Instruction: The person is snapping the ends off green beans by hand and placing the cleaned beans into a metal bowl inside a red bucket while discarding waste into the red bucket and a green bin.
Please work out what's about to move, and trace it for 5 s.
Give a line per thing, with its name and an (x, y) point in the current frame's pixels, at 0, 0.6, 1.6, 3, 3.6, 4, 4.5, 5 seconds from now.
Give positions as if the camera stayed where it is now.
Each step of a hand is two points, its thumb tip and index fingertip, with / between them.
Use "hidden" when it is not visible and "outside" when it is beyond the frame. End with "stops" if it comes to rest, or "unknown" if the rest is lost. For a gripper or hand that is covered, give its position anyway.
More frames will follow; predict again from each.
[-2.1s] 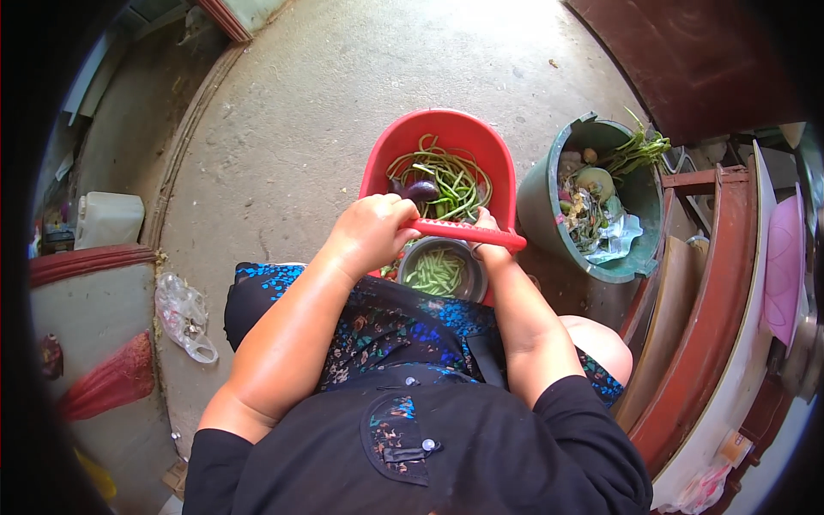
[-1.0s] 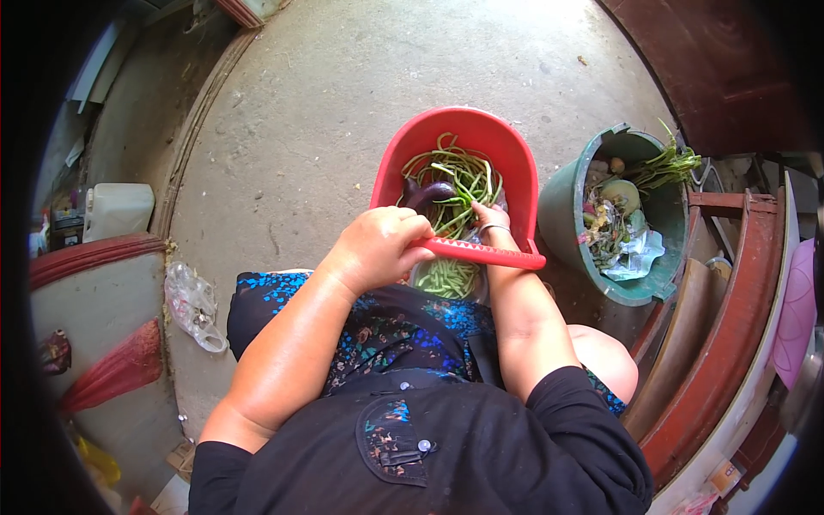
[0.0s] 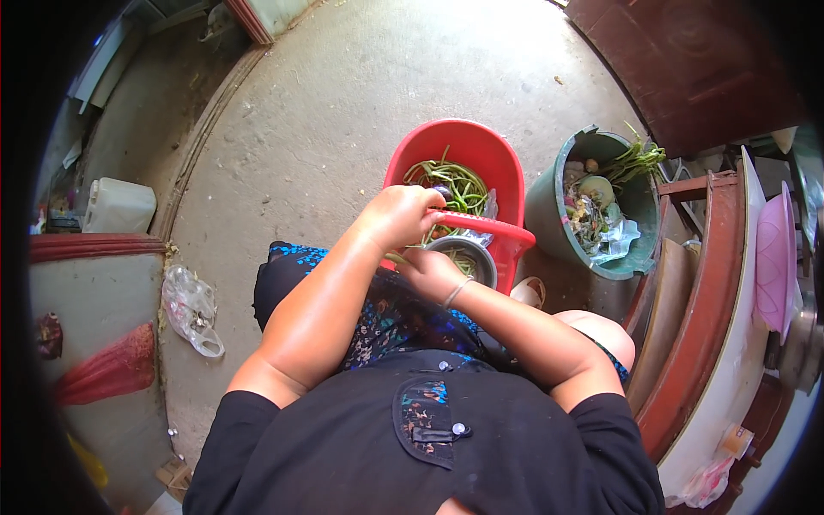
bunch of long green beans: (404, 257) (452, 222) (427, 188) (409, 195) (419, 206) (444, 216) (443, 238) (460, 248)
left hand: (440, 217)/(439, 206) (452, 213)/(442, 225) (428, 198)/(417, 194) (421, 191)/(405, 189) (433, 206)/(414, 204) (453, 233)/(438, 225) (447, 232)/(434, 225) (451, 260)/(432, 253)
right hand: (399, 262)/(401, 261) (453, 245)/(443, 233) (466, 213)/(466, 202) (478, 244)/(466, 238) (452, 253)/(435, 255) (478, 237)/(469, 230) (456, 250)/(440, 258) (462, 238)/(454, 237)

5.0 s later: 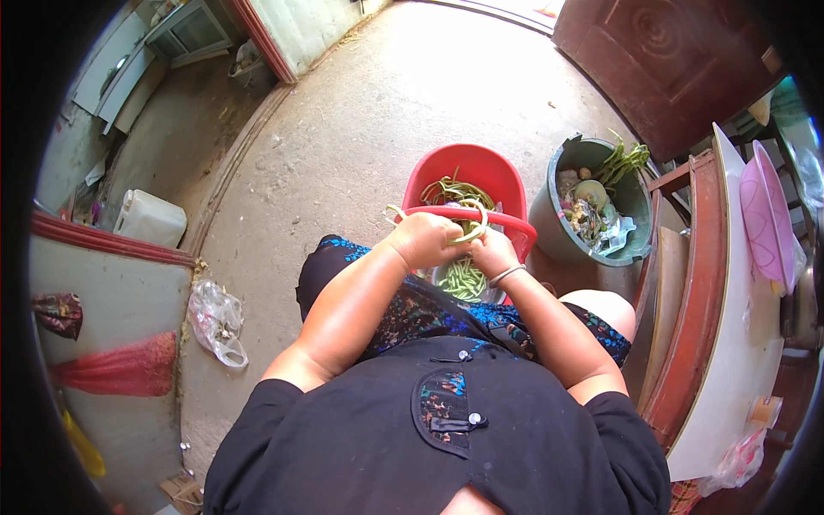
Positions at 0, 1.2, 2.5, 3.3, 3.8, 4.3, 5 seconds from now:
left hand: (463, 249)/(447, 245) (462, 251)/(446, 248) (462, 242)/(447, 241) (446, 240)/(440, 238) (448, 252)/(441, 245) (440, 243)/(442, 238) (444, 243)/(449, 236)
right hand: (472, 238)/(466, 239) (468, 242)/(464, 242) (466, 240)/(460, 241) (460, 243)/(456, 246) (462, 245)/(458, 247) (463, 249)/(459, 252) (452, 249)/(450, 249)

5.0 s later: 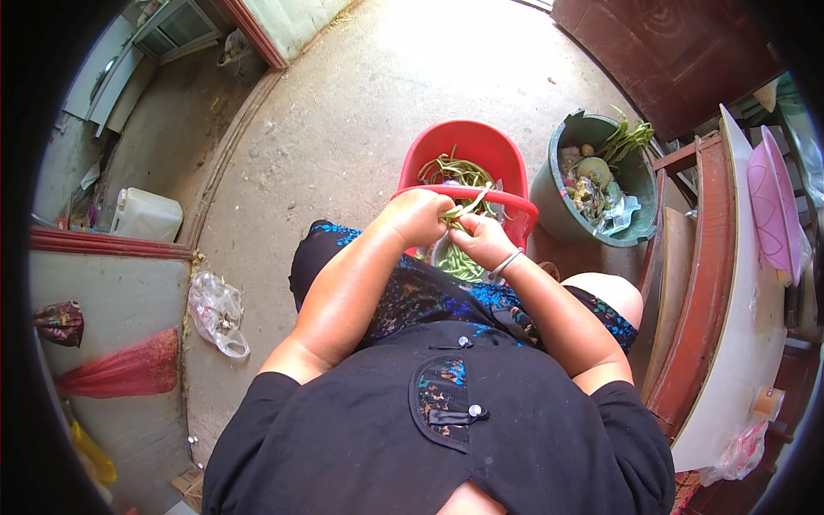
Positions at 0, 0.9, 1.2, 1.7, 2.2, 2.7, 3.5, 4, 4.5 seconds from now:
bunch of long green beans: (458, 214) (430, 187) (444, 193) (462, 209) (467, 204) (465, 194) (469, 198) (482, 200) (457, 219)
left hand: (442, 224)/(448, 216) (435, 190)/(423, 184) (442, 205)/(435, 189) (450, 226)/(443, 211) (448, 217)/(450, 209) (434, 206)/(433, 202) (444, 211)/(441, 207) (448, 209)/(448, 200) (458, 201)/(467, 178)
right hand: (451, 230)/(448, 230) (471, 229)/(469, 223) (478, 206)/(485, 188) (491, 191)/(483, 191) (483, 199)/(479, 196) (532, 173)/(523, 173) (495, 188)/(485, 182) (486, 194)/(480, 201) (460, 223)/(460, 238)

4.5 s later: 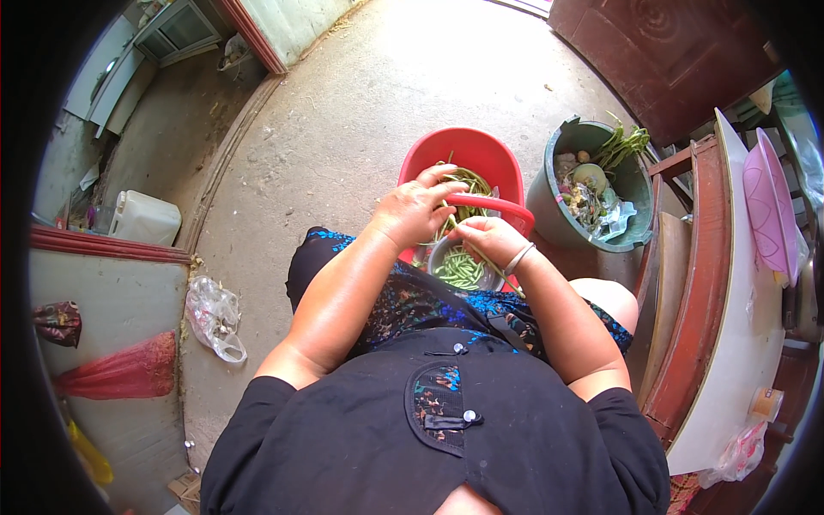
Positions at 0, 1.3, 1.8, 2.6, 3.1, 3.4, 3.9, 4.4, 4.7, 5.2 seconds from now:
bunch of long green beans: (453, 225) (453, 210) (461, 209) (456, 207) (456, 198) (463, 211) (443, 204) (443, 199) (443, 202) (455, 214)
left hand: (455, 208)/(463, 185) (442, 212)/(435, 209) (447, 214)/(441, 212) (442, 212)/(437, 207) (444, 204)/(439, 197) (459, 220)/(458, 214) (448, 198)/(448, 191) (440, 203)/(447, 192) (438, 208)/(449, 182) (452, 223)/(467, 184)
right hand: (457, 229)/(456, 244) (487, 229)/(479, 233) (506, 206)/(496, 204) (496, 195)/(492, 196) (505, 189)/(500, 191) (474, 206)/(471, 209) (447, 239)/(451, 242) (611, 175)/(601, 173) (592, 170)/(590, 172) (464, 215)/(462, 208)

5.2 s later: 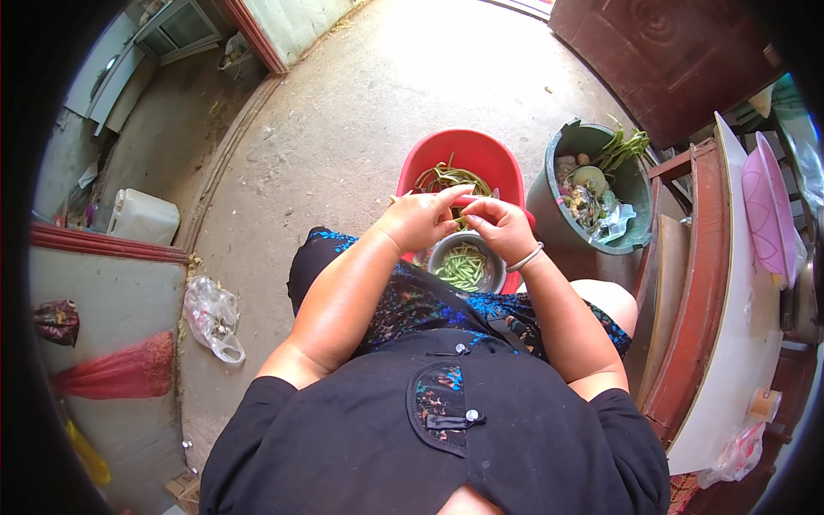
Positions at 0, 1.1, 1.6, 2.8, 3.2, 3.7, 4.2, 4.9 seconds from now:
left hand: (452, 225)/(468, 186) (453, 225)/(446, 226) (452, 224)/(446, 224) (458, 223)/(449, 226) (458, 224)/(452, 225) (447, 219)/(446, 213) (450, 219)/(447, 216) (456, 219)/(455, 216)
right hand: (465, 217)/(462, 210) (474, 219)/(471, 213) (505, 190)/(500, 190) (473, 214)/(470, 213) (465, 222)/(462, 221) (483, 209)/(480, 200) (474, 216)/(475, 214) (471, 209)/(475, 208)

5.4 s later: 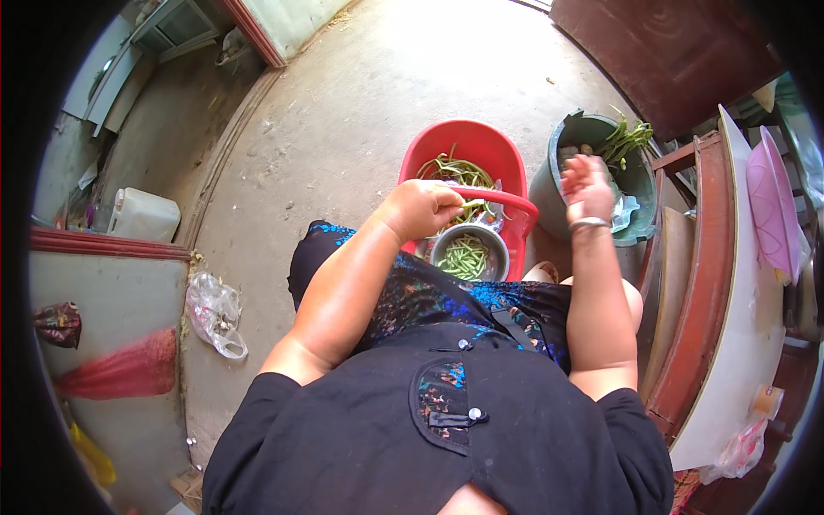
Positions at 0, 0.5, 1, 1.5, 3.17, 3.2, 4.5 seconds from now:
bunch of long green beans: (461, 205) (467, 199) (465, 203) (467, 212) (465, 206) (464, 208) (437, 195)
left hand: (460, 212)/(460, 207) (448, 208)/(446, 203) (450, 208)/(448, 203) (457, 219)/(456, 212) (458, 215)/(452, 210) (458, 215)/(453, 210) (436, 186)/(437, 180)
right hand: (593, 158)/(578, 158) (504, 197)/(504, 196) (489, 208)/(491, 207) (482, 201)/(480, 201) (475, 209)/(475, 209) (474, 209)/(474, 209) (614, 180)/(620, 182)

